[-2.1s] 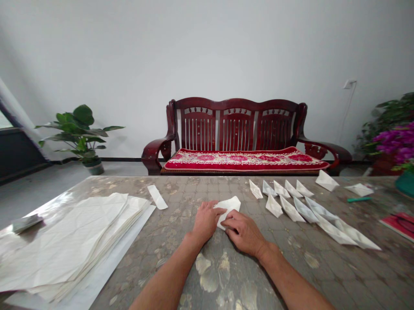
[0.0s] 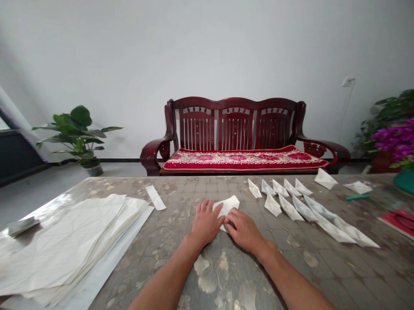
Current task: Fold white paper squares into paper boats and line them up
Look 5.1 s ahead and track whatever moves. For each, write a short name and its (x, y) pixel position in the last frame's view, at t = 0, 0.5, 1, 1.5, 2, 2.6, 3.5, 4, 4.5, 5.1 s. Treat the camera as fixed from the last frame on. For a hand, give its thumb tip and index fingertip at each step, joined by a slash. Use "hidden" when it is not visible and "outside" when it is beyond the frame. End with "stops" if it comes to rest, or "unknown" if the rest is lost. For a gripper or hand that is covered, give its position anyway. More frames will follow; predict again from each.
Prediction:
left hand: (222, 215)/(222, 204) (217, 214)/(214, 201) (209, 212)/(218, 200) (221, 221)/(228, 212) (220, 222)/(221, 205) (217, 220)/(214, 214) (217, 218)/(214, 209) (215, 218)/(211, 208) stops
right hand: (228, 223)/(228, 228) (228, 223)/(228, 229) (228, 224)/(228, 229) (230, 226)/(223, 230) (237, 231)/(229, 236) (237, 224)/(229, 227) (236, 217)/(229, 215) stops

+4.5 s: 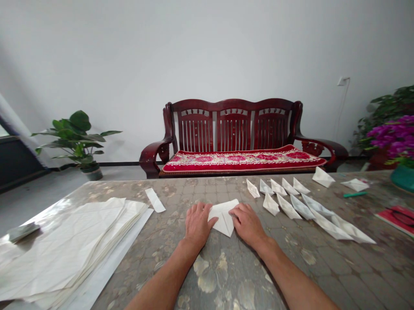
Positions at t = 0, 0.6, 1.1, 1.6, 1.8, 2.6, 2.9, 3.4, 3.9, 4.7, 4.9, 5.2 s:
left hand: (214, 218)/(212, 207) (213, 217)/(209, 207) (207, 213)/(206, 210) (202, 212)/(204, 211) (201, 213)/(204, 211) (203, 212)/(205, 212) (201, 211)/(204, 212) (200, 211)/(202, 212) (199, 212)/(203, 212) (214, 216)/(217, 216) (219, 221)/(221, 214) (227, 229)/(225, 212)

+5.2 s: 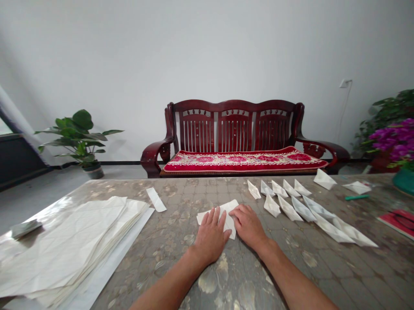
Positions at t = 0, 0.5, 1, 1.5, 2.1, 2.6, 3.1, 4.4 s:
folded white paper: (224, 216) (224, 216) (225, 215) (221, 216) (221, 217) (220, 215) (220, 215) (221, 225)
left hand: (228, 230)/(226, 213) (227, 229)/(226, 214) (221, 232)/(233, 222) (229, 236)/(228, 224) (230, 240)/(230, 227) (230, 240)/(230, 227) (230, 240)/(231, 226) (208, 218)/(213, 213)
right hand: (236, 217)/(229, 216) (235, 218)/(230, 208) (244, 210)/(239, 205) (242, 217)/(240, 220) (246, 215)/(241, 214) (243, 213)/(241, 213) (241, 214)/(239, 216) (236, 218)/(232, 221)

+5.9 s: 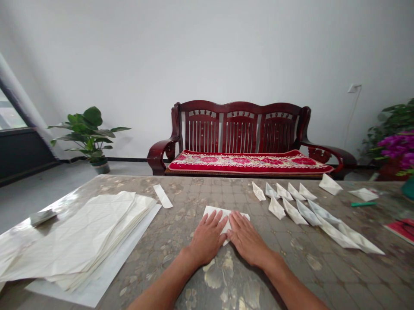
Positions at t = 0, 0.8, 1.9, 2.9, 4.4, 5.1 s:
left hand: (225, 234)/(228, 218) (215, 224)/(217, 204) (218, 223)/(217, 228) (209, 214)/(202, 216) (216, 224)/(214, 209) (219, 224)/(223, 213)
right hand: (227, 232)/(228, 216) (240, 227)/(241, 220) (240, 222)/(237, 226) (246, 219)/(246, 222) (236, 227)/(239, 210) (238, 225)/(237, 208)

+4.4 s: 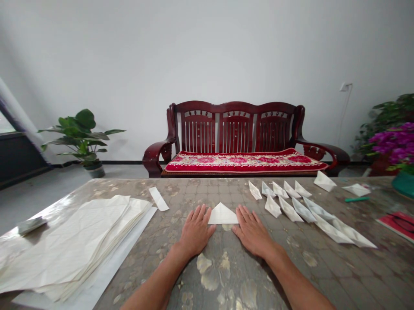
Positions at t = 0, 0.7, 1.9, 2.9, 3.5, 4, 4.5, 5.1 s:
left hand: (213, 225)/(211, 210) (216, 225)/(219, 213) (213, 214)/(218, 209) (216, 215)/(221, 212) (222, 222)/(230, 218) (217, 216)/(222, 213) (222, 221)/(227, 213) (219, 220)/(222, 221)
right hand: (233, 227)/(236, 210) (235, 225)/(234, 208) (237, 217)/(236, 203) (233, 217)/(238, 198) (235, 215)/(235, 200) (235, 216)/(234, 204) (234, 216)/(233, 205) (234, 218)/(231, 207)

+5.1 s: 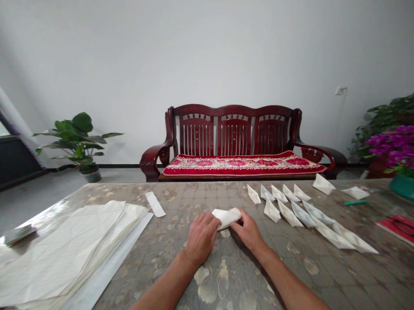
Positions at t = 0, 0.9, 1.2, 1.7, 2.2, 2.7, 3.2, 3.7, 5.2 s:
folded white paper: (225, 218) (225, 218) (224, 217) (224, 218) (222, 216) (221, 217) (226, 215) (225, 206) (227, 217)
left hand: (218, 226)/(220, 226) (221, 230)/(221, 224) (219, 228)/(220, 223) (219, 228)/(219, 223) (218, 224)/(219, 221) (214, 222)/(218, 219) (216, 223)/(222, 214) (215, 222)/(223, 209) (223, 227)/(228, 213)
right hand: (232, 223)/(230, 212) (232, 223)/(229, 212) (232, 223)/(229, 212) (232, 224)/(229, 212) (231, 224)/(228, 215) (232, 226)/(227, 221) (237, 222)/(231, 217) (233, 217)/(232, 209) (229, 218)/(224, 224)

